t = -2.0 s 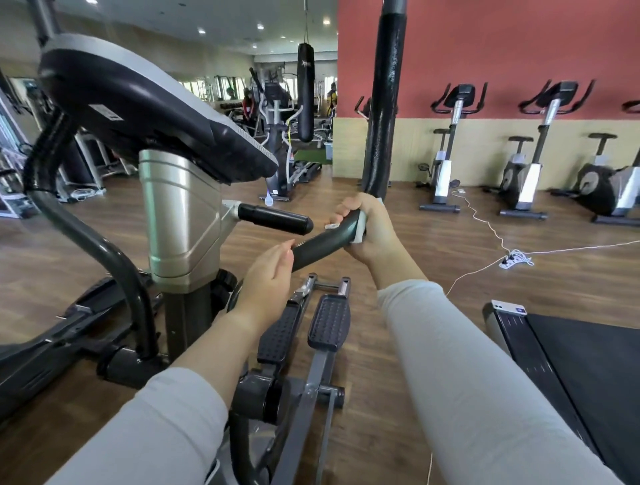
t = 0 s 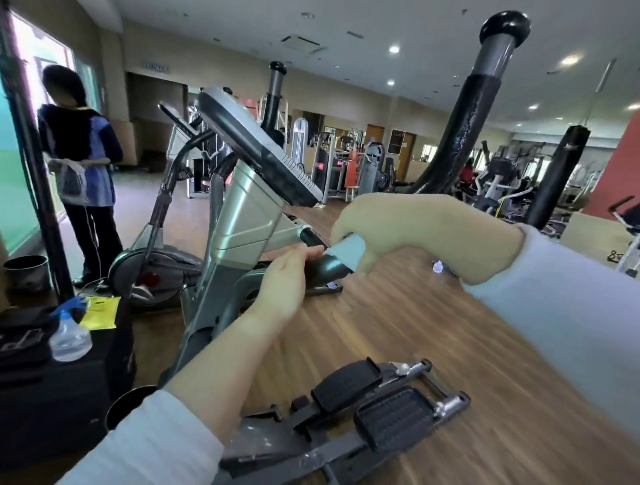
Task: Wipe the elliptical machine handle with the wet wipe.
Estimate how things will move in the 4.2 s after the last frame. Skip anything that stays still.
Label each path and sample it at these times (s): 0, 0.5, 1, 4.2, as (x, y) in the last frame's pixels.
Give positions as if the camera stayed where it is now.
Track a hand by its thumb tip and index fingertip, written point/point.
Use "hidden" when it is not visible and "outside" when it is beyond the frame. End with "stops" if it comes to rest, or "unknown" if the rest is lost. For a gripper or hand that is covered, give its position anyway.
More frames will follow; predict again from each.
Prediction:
white wet wipe: hidden hidden (379, 234) (453, 124)
left hand: (308, 248)/(329, 244) (306, 249)/(328, 247) (307, 252)/(326, 269) (442, 158)/(449, 188)

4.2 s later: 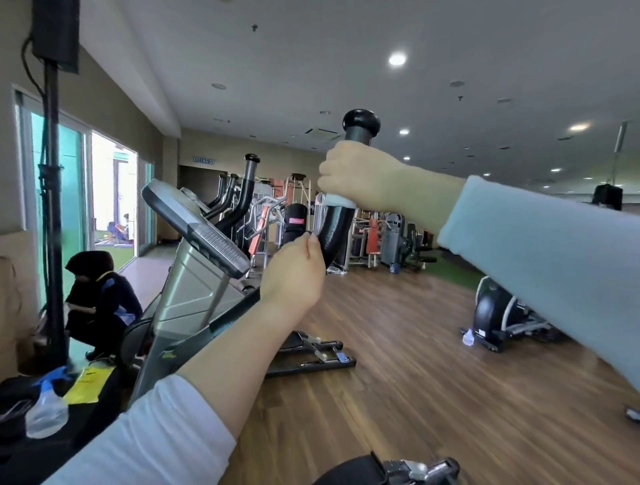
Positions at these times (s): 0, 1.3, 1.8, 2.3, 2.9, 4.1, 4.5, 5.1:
white wet wipe: (340, 201) (343, 183) (341, 186) (336, 188) (367, 112) (338, 122) (339, 123) (376, 139)
left hand: (308, 233)/(317, 261) (321, 206)/(328, 228) (319, 205)/(326, 228) (319, 209)/(323, 226) (331, 194)/(341, 180) (331, 189)/(330, 171) (332, 189)/(331, 171) (330, 193)/(335, 180)
right hand: (358, 183)/(343, 188) (360, 175)/(356, 176) (367, 165)/(355, 173) (349, 172)/(334, 178) (370, 107)/(355, 94) (328, 107)/(339, 127) (336, 109)/(345, 135) (390, 105)/(360, 115)

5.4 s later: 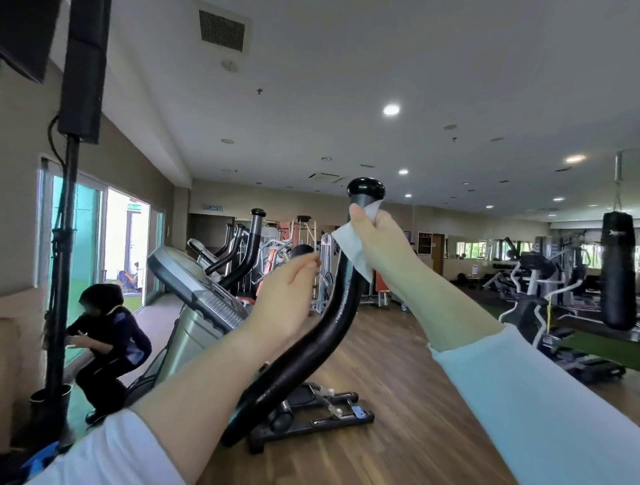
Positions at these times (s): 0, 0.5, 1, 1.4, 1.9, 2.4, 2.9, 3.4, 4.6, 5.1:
white wet wipe: (354, 240) (342, 271) (351, 261) (351, 265) (330, 334) (323, 340) (304, 410) outside hidden (448, 302)
left hand: (309, 261)/(322, 249) (363, 177)/(379, 175) (357, 180)/(378, 170) (359, 182)/(376, 174) (359, 182)/(375, 172) (356, 190)/(361, 166) (340, 257)/(363, 264) (466, 322)/(480, 307) (512, 326)/(511, 317) (431, 303)/(428, 298)
right hand: (352, 203)/(351, 220) (339, 233)/(348, 245) (326, 250)/(354, 250) (333, 237)/(349, 234) (318, 307)/(331, 308) (307, 323)/(324, 326) (279, 367)/(289, 388) (484, 421)/(483, 439) (542, 318)/(557, 339) (443, 294)/(445, 305)

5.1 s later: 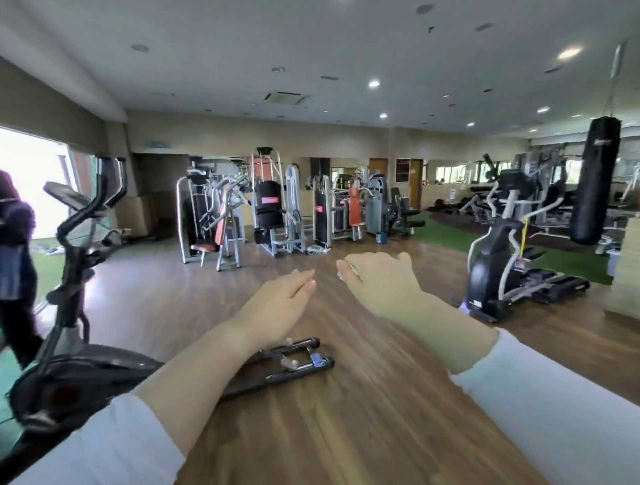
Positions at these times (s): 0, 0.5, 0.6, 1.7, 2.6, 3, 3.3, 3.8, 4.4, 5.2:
white wet wipe: (353, 270) (214, 292) (195, 312) hidden hidden hidden hidden hidden hidden hidden
left hand: (314, 279)/(317, 265) (154, 314)/(142, 297) (129, 345)/(110, 326) unknown
right hand: (342, 256)/(350, 276) (198, 280)/(218, 302) (174, 298)/(207, 318) unknown

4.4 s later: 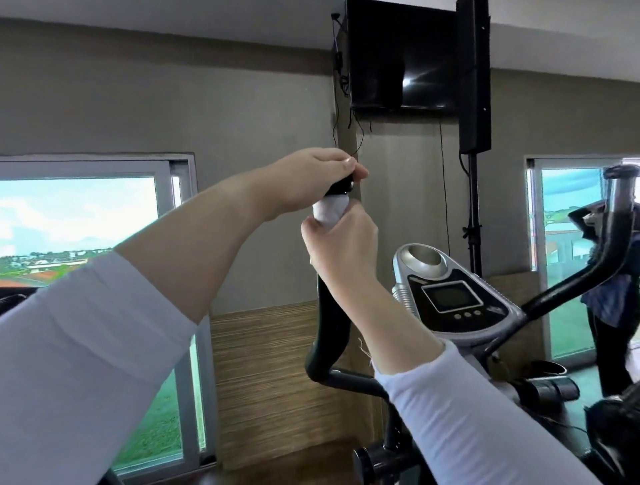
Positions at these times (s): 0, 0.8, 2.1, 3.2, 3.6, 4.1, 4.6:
white wet wipe: (331, 210) (333, 268) (335, 310) (325, 351) (329, 339) (329, 345) (334, 343)
left hand: (351, 160)/(369, 176) (351, 160)/(369, 175) (331, 262)/(356, 234) (331, 304)/(360, 276) (332, 301)/(359, 277) (339, 303)/(358, 277) (343, 317)/(365, 284)
right hand: (312, 220)/(325, 218) (307, 279)/(322, 284) (307, 312)/(330, 305) (301, 338)/(325, 333) (304, 328)/(329, 320) (302, 339)/(322, 330) (301, 332)/(327, 333)

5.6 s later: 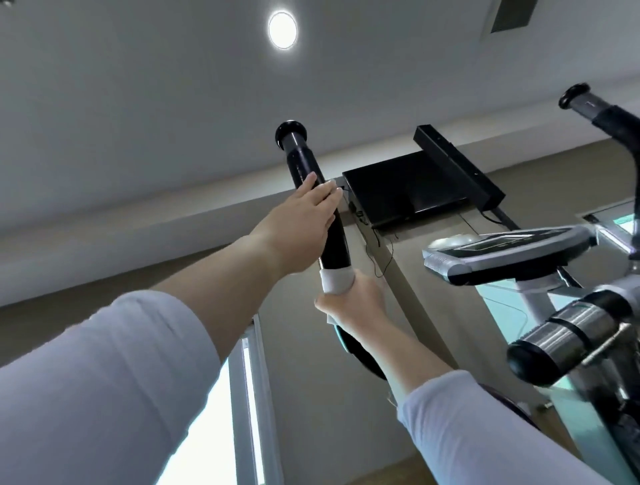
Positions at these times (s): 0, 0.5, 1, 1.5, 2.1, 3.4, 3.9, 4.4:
white wet wipe: (337, 282) (351, 338) (340, 296) (460, 391) (366, 365) (414, 379) (528, 445) (447, 391)
left hand: (329, 211)/(338, 180) (326, 247)/(347, 213) (339, 244)/(347, 207) (373, 352)/(383, 311) (362, 365)/(381, 326) (392, 378)/(381, 332) (418, 392)/(399, 352) (415, 388)/(402, 351)
right hand: (327, 302)/(332, 292) (336, 357)/(344, 346) (329, 320)/(337, 304) (466, 399)/(463, 392) (359, 376)/(367, 363) (429, 389)/(429, 388) (530, 456)/(537, 453) (446, 400)/(459, 405)

